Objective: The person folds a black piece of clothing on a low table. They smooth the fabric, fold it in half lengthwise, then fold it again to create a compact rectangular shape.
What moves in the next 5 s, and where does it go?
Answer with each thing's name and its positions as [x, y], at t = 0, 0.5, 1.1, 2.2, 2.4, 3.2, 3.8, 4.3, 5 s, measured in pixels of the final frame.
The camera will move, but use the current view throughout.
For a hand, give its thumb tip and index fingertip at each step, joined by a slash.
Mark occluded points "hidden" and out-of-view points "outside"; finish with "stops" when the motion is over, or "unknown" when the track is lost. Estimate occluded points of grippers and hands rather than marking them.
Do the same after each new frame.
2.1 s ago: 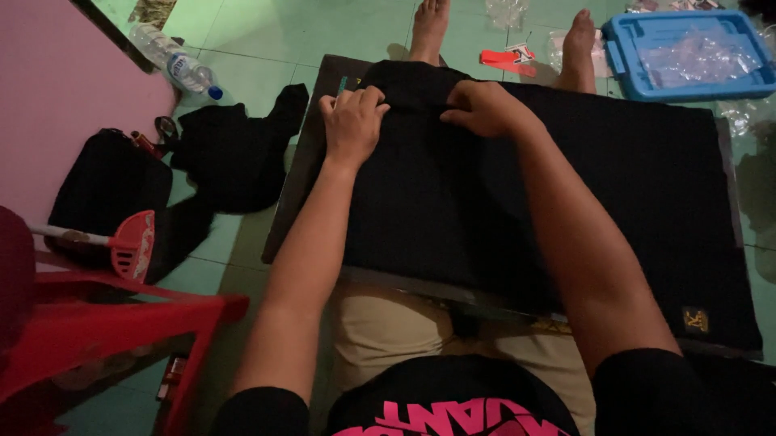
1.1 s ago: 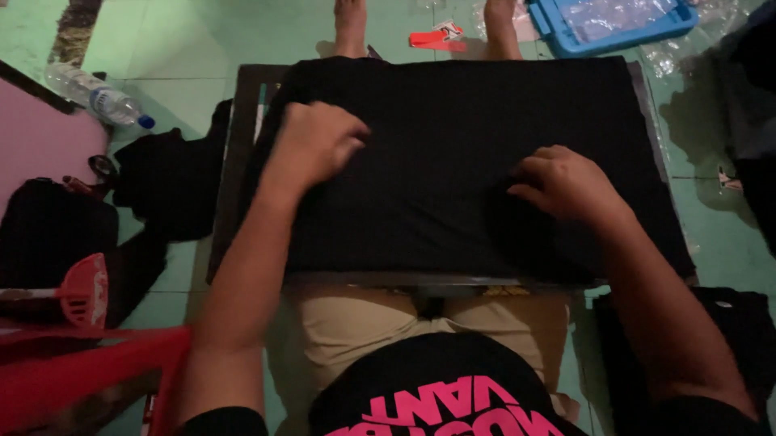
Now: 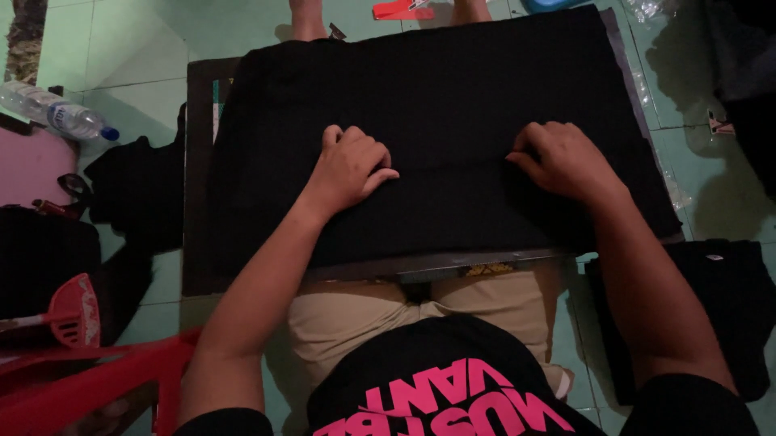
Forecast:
left hand: [397, 174]/[380, 165] [396, 177]/[381, 166] [389, 172]/[378, 175] [428, 178]/[427, 150] [436, 180]/[427, 169] [430, 165]/[423, 161] [431, 164]/[419, 155] [428, 166]/[419, 157] [460, 242]/[449, 174]
right hand: [514, 160]/[522, 151] [599, 177]/[615, 148] [654, 140]/[636, 140] [647, 146]/[642, 135] [658, 140]/[658, 137] [645, 143]/[636, 122] [611, 171]/[621, 135] [583, 212]/[604, 146] [535, 238]/[550, 153]

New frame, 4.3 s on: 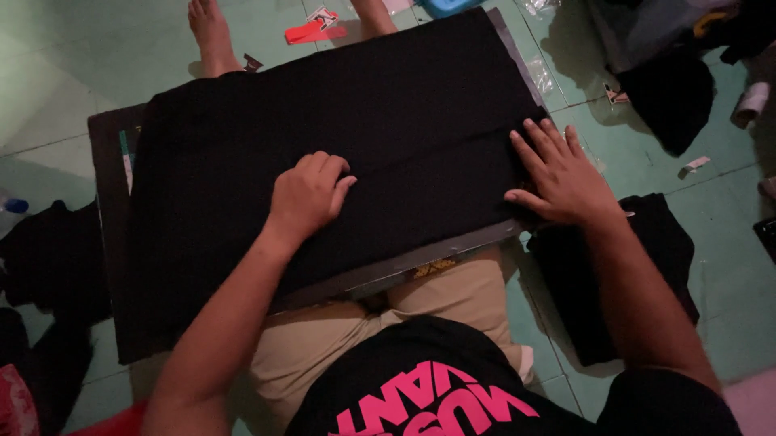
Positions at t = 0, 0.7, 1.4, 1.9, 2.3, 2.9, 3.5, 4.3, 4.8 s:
black T-shirt with yellow label: [342, 166] [348, 169] [340, 175] [337, 174] [342, 167] [347, 166] [338, 167] [316, 179] [307, 186]
left hand: [353, 181]/[343, 173] [398, 248]/[374, 185] [462, 236]/[447, 173] [472, 221]/[456, 163] [465, 221]/[437, 161] [307, 200]/[301, 181] [282, 240]/[268, 219] [143, 335]/[124, 337] [130, 346]/[121, 339]
right hand: [506, 198]/[510, 134] [467, 230]/[464, 149] [547, 144]/[557, 102] [531, 139]/[526, 115] [495, 198]/[493, 139] [398, 231]/[389, 180] [366, 257]/[351, 194] [273, 360]/[233, 301] [218, 366]/[173, 316]

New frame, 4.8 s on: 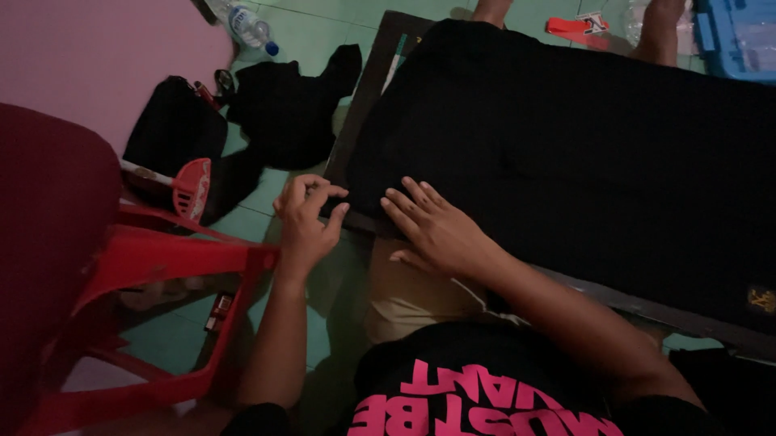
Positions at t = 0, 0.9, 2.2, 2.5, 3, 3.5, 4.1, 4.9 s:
black T-shirt with yellow label: [576, 167] [590, 170] [591, 168] [597, 168] stops
left hand: [344, 203]/[342, 194] [352, 190]/[341, 185] [457, 75]/[451, 61] [453, 70]/[448, 64] [453, 57]/[456, 52] [431, 85]/[464, 56] [427, 81]/[460, 57] [473, 107]/[469, 65]
right hand: [391, 262]/[384, 202] [392, 226]/[388, 175] [537, 110]/[548, 89] [545, 101]/[549, 85] [538, 110]/[537, 89] [539, 116]/[545, 84] [536, 118]/[543, 93] [452, 145]/[493, 88]

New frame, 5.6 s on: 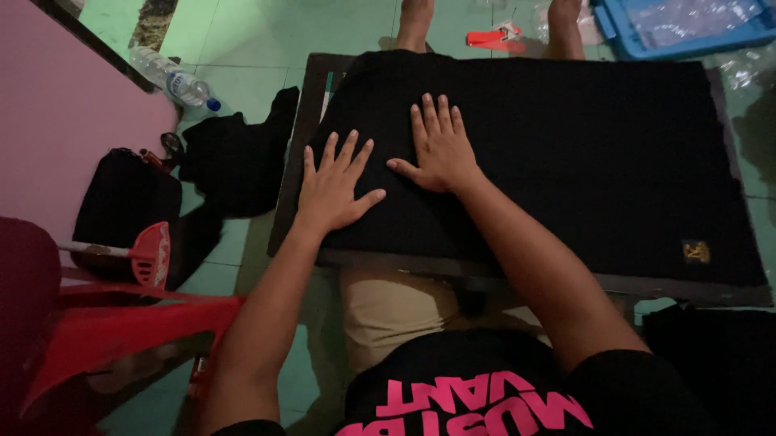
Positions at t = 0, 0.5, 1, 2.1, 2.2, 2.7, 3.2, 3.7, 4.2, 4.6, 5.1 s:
black T-shirt with yellow label: [521, 163] [520, 162] [519, 164] [515, 162] [517, 161] [524, 161] [518, 161] [518, 162] [516, 164] [502, 162] [503, 162]
left hand: [385, 194]/[370, 144] [399, 139]/[390, 96] [414, 133]/[415, 97] [405, 223]/[386, 171] [397, 236]/[378, 185] [384, 238]/[352, 192] [495, 248]/[482, 178] [549, 232]/[545, 191] [578, 255]/[584, 183] [663, 245]/[665, 201] [655, 262]/[645, 185]
right hand: [389, 165]/[416, 109] [386, 170]/[419, 109] [404, 157]/[428, 101] [446, 135]/[452, 96] [436, 180]/[446, 156] [418, 268]/[425, 199] [505, 250]/[529, 179] [625, 222]/[632, 205] [644, 265]/[673, 183] [713, 218]/[726, 199] [687, 262]/[709, 178]

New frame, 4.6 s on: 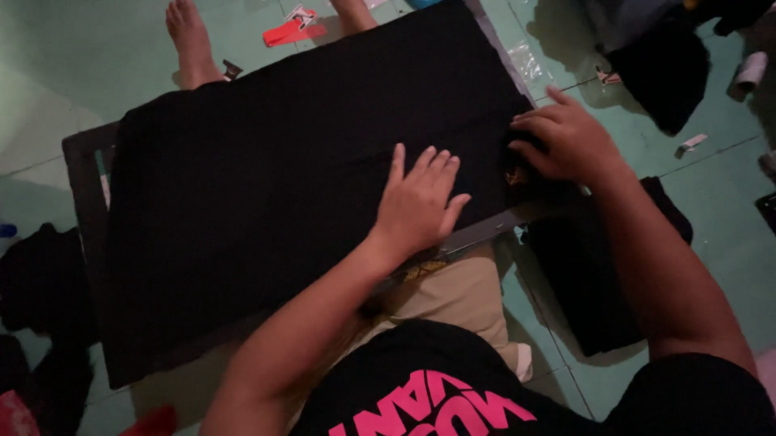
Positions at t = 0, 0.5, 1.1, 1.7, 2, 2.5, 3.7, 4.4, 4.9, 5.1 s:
black T-shirt with yellow label: [321, 170] [321, 170] [324, 168] [310, 185] [292, 187] [305, 179] [305, 181] [272, 206] [279, 191] [279, 192]
left hand: [471, 198]/[456, 156] [476, 213]/[440, 145] [409, 245]/[367, 187] [241, 300]/[188, 266] [181, 308]/[120, 279] [152, 271]/[112, 233] [111, 156]/[105, 157] [102, 293]/[108, 279] [153, 325]/[149, 325] [152, 331]/[149, 332]
right hand: [510, 146]/[511, 126] [504, 197]/[489, 115] [451, 211]/[436, 136] [357, 265]/[335, 198] [278, 289]/[238, 234] [240, 231]/[240, 211] [226, 139]/[228, 131] [247, 241]/[240, 230] [268, 289]/[264, 285] [266, 295]/[265, 290]

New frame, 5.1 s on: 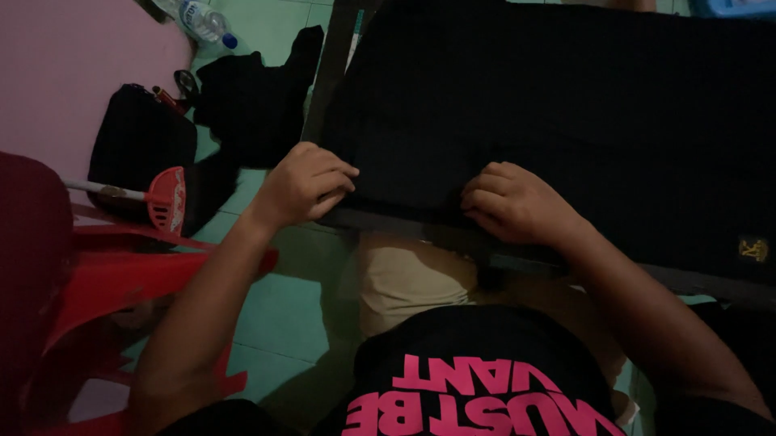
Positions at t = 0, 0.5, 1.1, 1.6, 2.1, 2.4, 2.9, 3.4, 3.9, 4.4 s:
left hand: [351, 187]/[349, 187] [347, 194]/[348, 194] [387, 194]/[386, 122] [378, 178]/[367, 114] [368, 135]/[345, 102] [370, 139]/[349, 101] [351, 147]/[330, 104] [321, 204]/[305, 190] [318, 195]/[307, 181] [345, 169]/[329, 152]
right hand: [467, 214]/[469, 210] [461, 227]/[466, 218] [449, 215]/[457, 145] [432, 223]/[440, 146] [377, 76]/[360, 45] [375, 55]/[364, 27] [359, 73]/[356, 34] [332, 111]/[338, 106] [341, 112]/[340, 101] [414, 106]/[404, 84]

